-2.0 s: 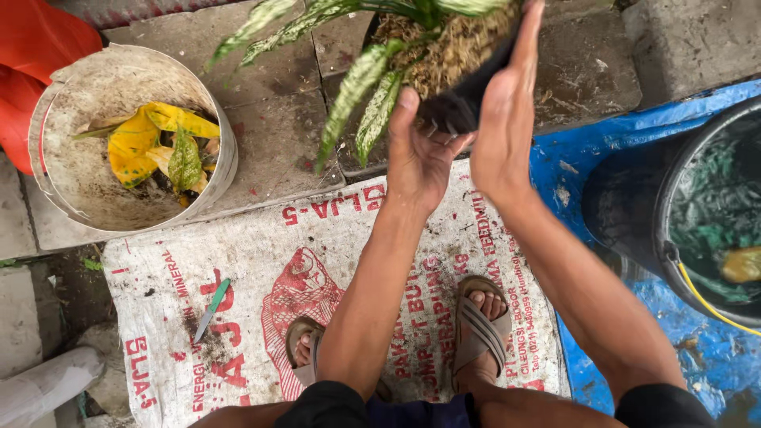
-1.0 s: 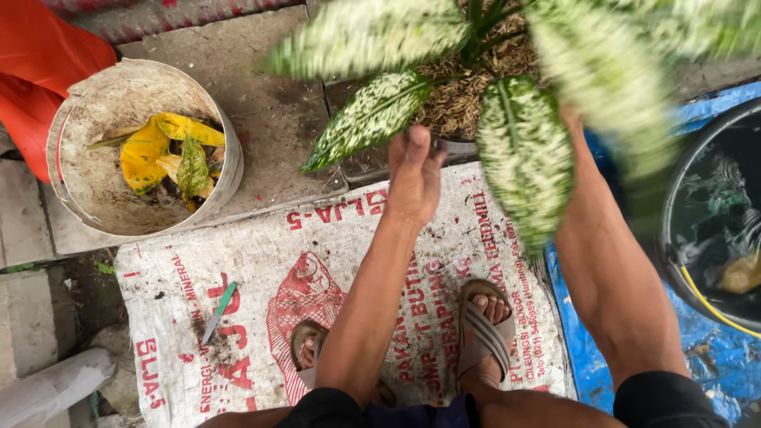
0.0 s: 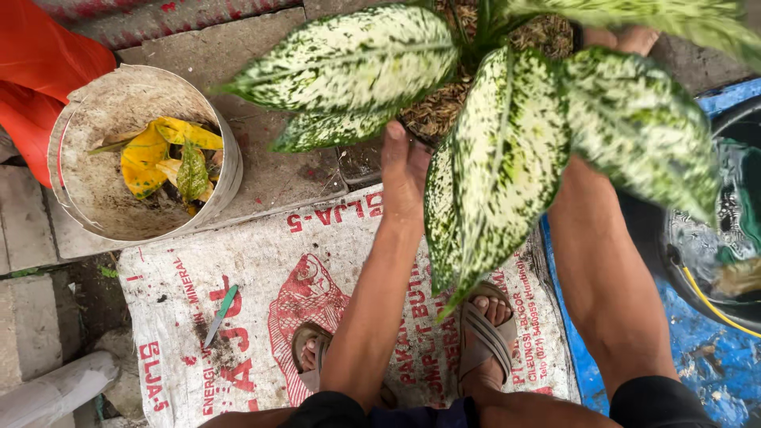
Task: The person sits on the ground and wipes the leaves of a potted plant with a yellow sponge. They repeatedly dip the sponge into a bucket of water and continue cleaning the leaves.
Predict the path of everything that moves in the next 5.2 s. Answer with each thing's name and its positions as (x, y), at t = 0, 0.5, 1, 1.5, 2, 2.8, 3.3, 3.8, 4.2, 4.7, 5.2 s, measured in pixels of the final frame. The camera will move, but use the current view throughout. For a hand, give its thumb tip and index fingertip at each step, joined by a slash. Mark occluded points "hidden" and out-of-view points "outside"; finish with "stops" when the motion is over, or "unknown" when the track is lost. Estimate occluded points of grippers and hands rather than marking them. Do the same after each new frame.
variegated plant in black pot: (478, 69) (478, 59) (489, 83) (454, 56) (428, 65) (426, 61) (426, 68) (481, 70) (488, 81) (491, 56) (468, 52)
left hand: (389, 125)/(411, 103) (418, 126)/(427, 108) (427, 140)/(436, 126) (387, 108)/(426, 103) (370, 127)/(423, 126) (356, 105)/(411, 99) (365, 115)/(411, 106) (405, 142)/(412, 127) (419, 137)/(428, 125) (402, 130)/(412, 101) (414, 112)/(435, 100)
right hand: (580, 26)/(529, 8) (566, 62)/(551, 18) (562, 54)/(548, 26) (499, 118)/(502, 92) (526, 125)/(521, 113) (625, 94)/(601, 98) (495, 96)/(522, 41) (570, 51)/(537, 37) (586, 70)/(548, 51) (603, 33)/(554, 12) (556, 110)/(552, 51)

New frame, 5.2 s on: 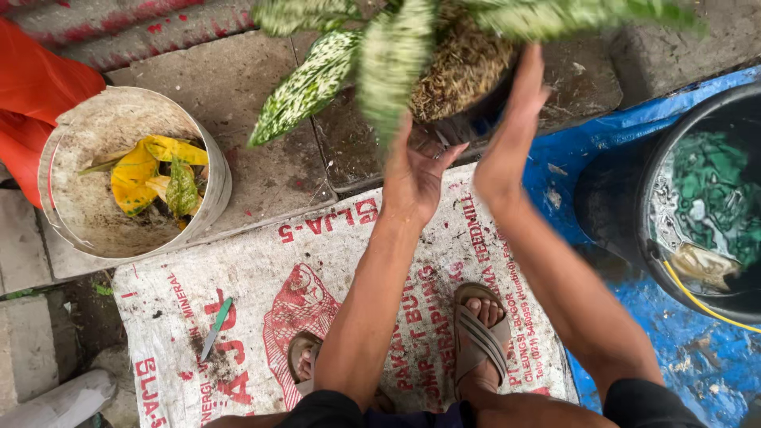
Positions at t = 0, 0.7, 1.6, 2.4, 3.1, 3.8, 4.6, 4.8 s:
variegated plant in black pot: (446, 62) (438, 75) (445, 77) (477, 85) (468, 85) (441, 88) (441, 94) (455, 96)
left hand: (397, 120)/(418, 108) (386, 116)/(419, 111) (394, 120)/(426, 117) (386, 138)/(400, 116) (387, 137)/(428, 128) (357, 140)/(404, 114) (359, 124)/(418, 117) (373, 130)/(420, 113)
right hand: (531, 114)/(526, 58) (519, 105)/(535, 56) (519, 74)/(524, 30) (597, 68)/(564, 57) (570, 111)/(560, 82) (559, 98)/(560, 85) (575, 120)/(568, 121) (516, 98)/(505, 103)

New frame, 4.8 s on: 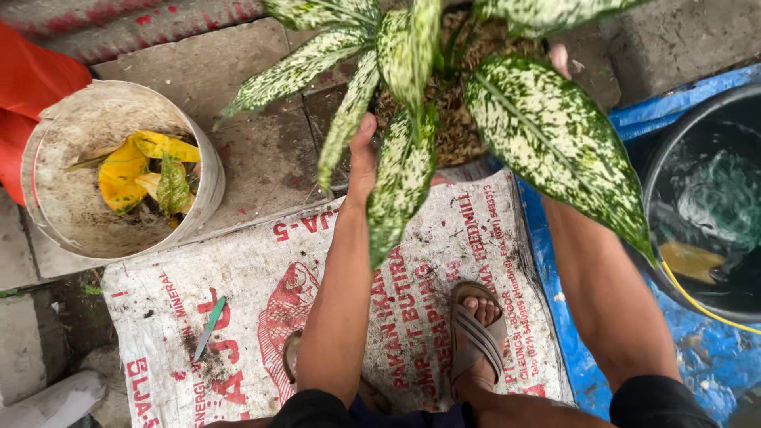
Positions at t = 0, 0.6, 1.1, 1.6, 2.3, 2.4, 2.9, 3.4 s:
variegated plant in black pot: (458, 88) (486, 82) (445, 87) (418, 75) (410, 77) (420, 73) (433, 65) (441, 59)
left hand: (374, 121)/(421, 105) (409, 141)/(419, 132) (364, 136)/(382, 130) (332, 125)/(387, 113) (347, 127)/(373, 119) (353, 119)/(376, 113) (361, 126)/(371, 103) (378, 155)/(382, 141)
right hand: (520, 92)/(508, 97) (542, 82)/(520, 87) (540, 85)/(521, 87) (525, 96)/(507, 93) (494, 113)/(472, 98) (513, 105)/(490, 86) (540, 74)/(527, 59) (506, 114)/(487, 114)

